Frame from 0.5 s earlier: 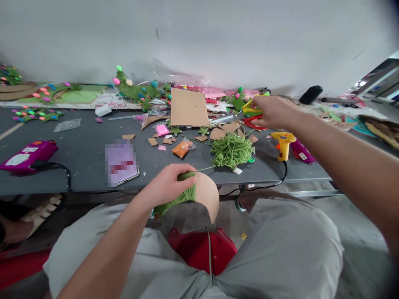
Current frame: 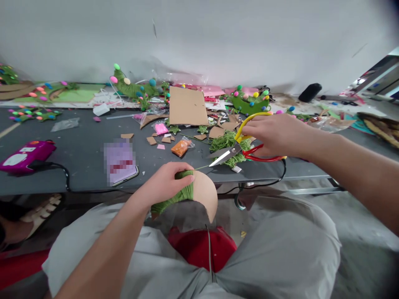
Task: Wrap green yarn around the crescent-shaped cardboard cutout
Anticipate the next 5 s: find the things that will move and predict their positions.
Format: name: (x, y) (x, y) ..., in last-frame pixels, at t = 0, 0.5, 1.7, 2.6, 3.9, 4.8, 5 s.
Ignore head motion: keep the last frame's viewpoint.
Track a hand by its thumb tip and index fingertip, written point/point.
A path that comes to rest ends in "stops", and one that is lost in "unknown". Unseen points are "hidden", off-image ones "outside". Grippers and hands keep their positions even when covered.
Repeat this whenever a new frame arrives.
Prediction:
cardboard crescent partly wrapped in green yarn: (195, 186) (194, 187) (218, 185) (220, 180) (220, 160) (216, 153) (218, 153)
scissors with yellow and red handles: (240, 145) hidden (240, 130) stops
yellow hot glue gun: (282, 158) (282, 158) (282, 158) (282, 158) (282, 158) (282, 158) (287, 139)
left hand: (196, 177)/(195, 178) (195, 177)/(195, 177) (217, 179)/(217, 176) (220, 173)/(219, 171) (220, 160)/(215, 155) (208, 151)/(204, 148) (210, 152)/(206, 149)

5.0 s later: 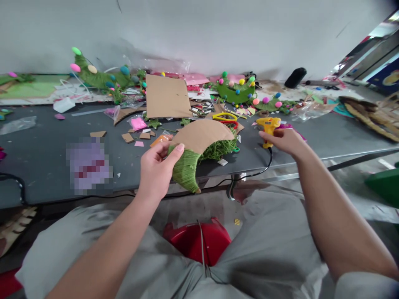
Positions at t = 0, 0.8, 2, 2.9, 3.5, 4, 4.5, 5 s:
yellow hot glue gun: (269, 126) (233, 157) (221, 159) (223, 159) (230, 157) (274, 125) (270, 129) (270, 129)
right hand: (262, 134)/(276, 141) (223, 171)/(225, 168) (217, 170)/(219, 168) (221, 169)/(228, 170) (229, 167)/(230, 166) (259, 126)/(265, 126) (303, 111)/(311, 107) (198, 177)/(187, 153)

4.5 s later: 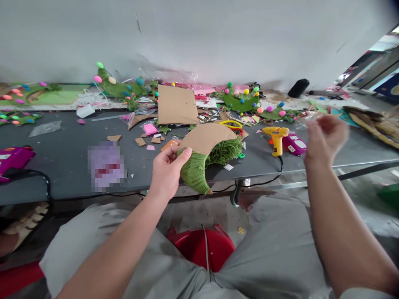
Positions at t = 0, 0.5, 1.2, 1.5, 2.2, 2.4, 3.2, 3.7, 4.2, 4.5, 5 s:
left hand: (192, 151)/(187, 151) (197, 154)/(193, 155) (200, 153)/(196, 152) (196, 152)/(192, 149) (195, 153)/(192, 150) (197, 153)/(194, 150) (206, 159)/(198, 151) (205, 162)/(201, 151) (202, 160)/(196, 151) stops
right hand: (306, 121)/(313, 117) (208, 179)/(199, 157) (213, 171)/(208, 154) (220, 152)/(229, 167) (217, 154)/(219, 163) (210, 165)/(207, 163) (209, 162)/(211, 165) (211, 159)/(215, 166) (221, 152)/(218, 152) (228, 147)/(234, 156) (222, 151)/(232, 163)

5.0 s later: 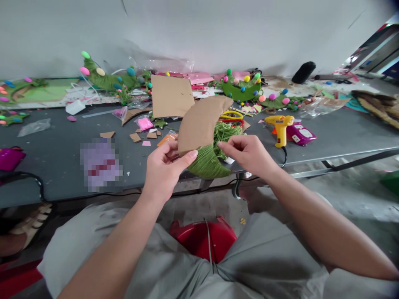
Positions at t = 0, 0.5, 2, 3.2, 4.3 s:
right hand: (222, 143)/(233, 156) (208, 156)/(213, 160) (215, 151)/(220, 162) (222, 138)/(226, 144) (200, 145)/(213, 156)

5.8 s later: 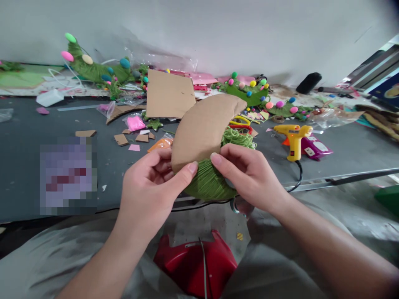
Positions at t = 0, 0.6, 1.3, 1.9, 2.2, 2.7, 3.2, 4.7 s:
right hand: (208, 161)/(224, 173) (203, 165)/(223, 174) (201, 165)/(212, 173) (203, 163)/(213, 174) (200, 163)/(215, 173) (211, 154)/(222, 172) (207, 159)/(217, 171) (207, 160)/(212, 166)

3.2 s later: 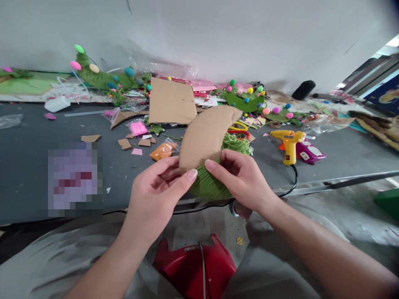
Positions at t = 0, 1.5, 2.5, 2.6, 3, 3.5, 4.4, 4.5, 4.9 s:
cardboard crescent partly wrapped in green yarn: (201, 155) (204, 156) (202, 157) (201, 157) (176, 160) (145, 165) (136, 172) stops
pile of green yarn: (236, 145) (236, 145) (236, 145) (236, 145) (236, 145) (236, 145) (231, 151) (229, 151) (220, 152)
left hand: (195, 173)/(190, 159) (200, 171)/(194, 160) (195, 172)/(191, 157) (194, 171)/(191, 157) (170, 171)/(165, 158) (146, 170)/(132, 147) (214, 162)/(217, 157) (209, 160)/(211, 157) (203, 153)/(207, 143)
right hand: (206, 163)/(216, 174) (206, 164)/(211, 170) (216, 154)/(214, 172) (222, 148)/(218, 171) (254, 131)/(258, 152) (261, 137)/(263, 145) (305, 129)/(296, 139) (349, 115)/(331, 129) (280, 144)/(279, 147)

